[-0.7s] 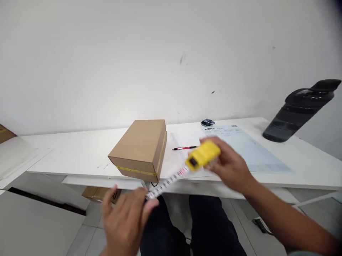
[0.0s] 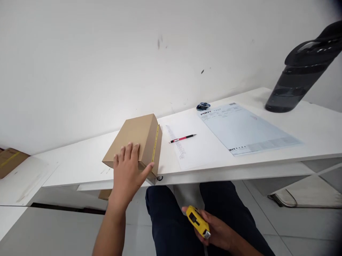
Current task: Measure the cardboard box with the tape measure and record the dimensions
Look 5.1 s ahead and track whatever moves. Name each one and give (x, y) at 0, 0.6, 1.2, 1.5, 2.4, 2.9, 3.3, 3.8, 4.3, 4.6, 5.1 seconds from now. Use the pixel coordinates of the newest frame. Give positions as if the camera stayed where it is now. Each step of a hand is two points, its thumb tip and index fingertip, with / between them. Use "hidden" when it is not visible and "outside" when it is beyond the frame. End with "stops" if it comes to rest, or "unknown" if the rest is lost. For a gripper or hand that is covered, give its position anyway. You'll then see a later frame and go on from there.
cardboard box with yellow tape: (136, 146) (114, 145) (126, 143) (134, 140) stops
yellow tape measure: (198, 222) (195, 217) (191, 214) (191, 212) (165, 159) (154, 119) (153, 119) (190, 215) (185, 224) (189, 206) (194, 190)
red and black pen: (183, 138) (183, 138) (183, 138) (183, 138) (183, 138) (183, 138) (183, 138) (183, 138) (183, 138) (179, 135) (198, 149)
left hand: (151, 162)/(140, 147) (96, 144)/(99, 141) (103, 147)/(109, 147) (111, 142)/(117, 144) (118, 186)/(124, 181) (109, 157)/(98, 143) (111, 157)/(114, 148) (200, 242)/(194, 246) (179, 234)/(185, 203) (202, 220)/(183, 178) (203, 196)/(184, 167)
right hand: (202, 213)/(187, 210) (197, 210)/(186, 201) (193, 209)/(186, 201) (193, 208)/(186, 201) (162, 171)/(165, 154) (155, 122)/(158, 108) (154, 123)/(156, 108) (197, 217)/(183, 196) (189, 150)/(186, 146) (190, 133)/(187, 133) (179, 149)/(181, 157)

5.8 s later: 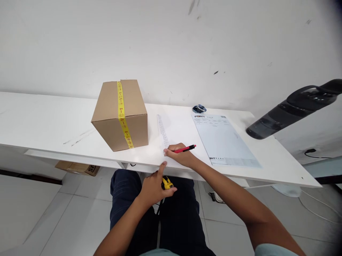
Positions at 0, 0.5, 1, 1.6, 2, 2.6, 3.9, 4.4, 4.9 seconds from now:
yellow tape measure: (167, 184) (167, 184) (167, 184) (167, 184) (166, 183) (166, 185) (154, 205) (152, 211) (166, 212)
red and black pen: (182, 149) (183, 149) (183, 149) (183, 148) (184, 148) (182, 149) (159, 139) stops
left hand: (173, 189)/(164, 162) (173, 189)/(164, 163) (173, 188)/(164, 162) (173, 188)/(163, 163) (172, 188)/(163, 162) (172, 189)/(162, 162) (137, 218)/(138, 209) (141, 222)/(146, 210) (117, 203)/(126, 198)
right hand: (164, 150)/(169, 158) (165, 149)/(169, 158) (166, 149)/(170, 157) (167, 148)/(172, 157) (167, 148)/(172, 157) (171, 140)/(170, 139) (150, 221)/(150, 184) (152, 212)/(146, 209) unknown

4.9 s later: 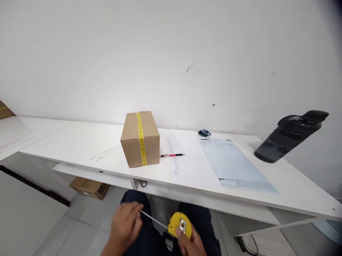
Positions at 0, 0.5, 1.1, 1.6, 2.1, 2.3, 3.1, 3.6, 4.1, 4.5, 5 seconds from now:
cardboard box with yellow tape: (141, 139) (141, 139) (141, 139) (141, 139) (137, 137) (132, 142) (158, 155) (161, 151) stops
yellow tape measure: (180, 226) (187, 129) (166, 128) (177, 179) (186, 194) (186, 194) (178, 213) (179, 203) (249, 175) (215, 157) (215, 154)
left hand: (134, 211)/(142, 206) (98, 144)/(101, 139) (120, 146)/(122, 138) (162, 202)/(167, 207) (156, 143)/(152, 133) (137, 155)/(134, 144) (125, 157)/(122, 143) (157, 214)/(163, 217) (97, 144)/(102, 136) (113, 143)/(115, 136) (122, 146)/(119, 137)

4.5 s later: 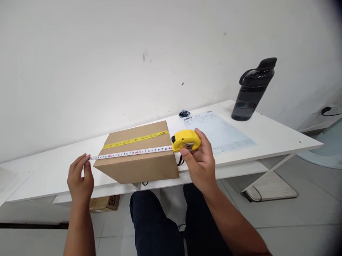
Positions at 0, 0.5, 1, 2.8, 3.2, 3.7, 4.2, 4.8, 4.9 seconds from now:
cardboard box with yellow tape: (138, 152) (138, 152) (138, 152) (123, 161) (110, 179) (118, 171) (120, 166) stops
yellow tape measure: (186, 141) (186, 138) (200, 177) (160, 206) (137, 218) (146, 200) (137, 197) (134, 203) (128, 202)
left hand: (89, 163)/(90, 155) (100, 163)/(95, 154) (117, 199)/(117, 204) (89, 192)/(66, 186) (84, 168)/(80, 161) (82, 152)/(86, 150) (114, 184)/(120, 180) (104, 145)/(101, 142) (105, 145)/(102, 141)
right hand: (183, 149)/(195, 130) (181, 146)/(193, 127) (192, 188)/(198, 164) (163, 221)/(161, 181) (141, 245)/(147, 175) (144, 210)/(146, 193) (126, 208)/(139, 191) (136, 222)/(140, 199) (132, 226)/(135, 197)

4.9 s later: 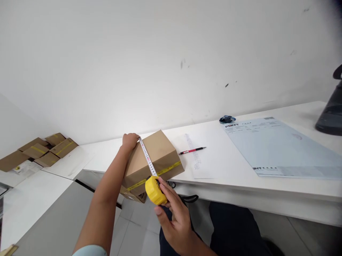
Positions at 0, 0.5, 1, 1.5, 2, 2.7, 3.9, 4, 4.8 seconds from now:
yellow tape measure: (156, 190) (156, 166) (151, 172) (153, 170) (156, 165) (165, 166) (147, 181) (148, 181) (153, 177)
red and black pen: (192, 150) (192, 150) (192, 150) (192, 150) (192, 150) (192, 150) (217, 159) stops
left hand: (142, 139)/(140, 136) (144, 142)/(142, 138) (144, 140)/(142, 139) (141, 138)/(144, 138) (156, 128)/(155, 134) (159, 129)/(157, 134) (161, 127)/(156, 132) (161, 127)/(156, 132) (158, 128)/(157, 132)
right hand: (157, 206)/(161, 184) (160, 170)/(158, 159) (153, 175)/(154, 163) (156, 177)/(156, 167) (157, 171)/(157, 164) (200, 146)/(196, 140) (198, 162)/(199, 159) (198, 163)/(199, 163) (200, 165)/(204, 169)

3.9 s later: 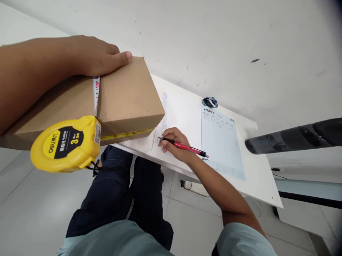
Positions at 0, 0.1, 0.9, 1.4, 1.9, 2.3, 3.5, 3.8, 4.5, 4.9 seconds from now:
yellow tape measure: (66, 145) (67, 146) (81, 146) (86, 145) (84, 141) (81, 139) (75, 136) stops
red and black pen: (183, 146) (182, 143) (181, 144) (181, 143) (181, 143) (181, 141) (182, 140) (181, 139) (186, 139) (185, 140)
left hand: (133, 56)/(116, 61) (133, 57)/(116, 62) (127, 51)/(119, 63) (117, 54)/(121, 67) (125, 52)/(115, 73) (128, 70)/(116, 80) unknown
right hand: (162, 142)/(163, 137) (160, 142)/(160, 142) (159, 143)/(161, 149) (161, 143)/(162, 148) (161, 142)/(162, 149) (162, 141)/(164, 148) (164, 142)/(166, 148) stops

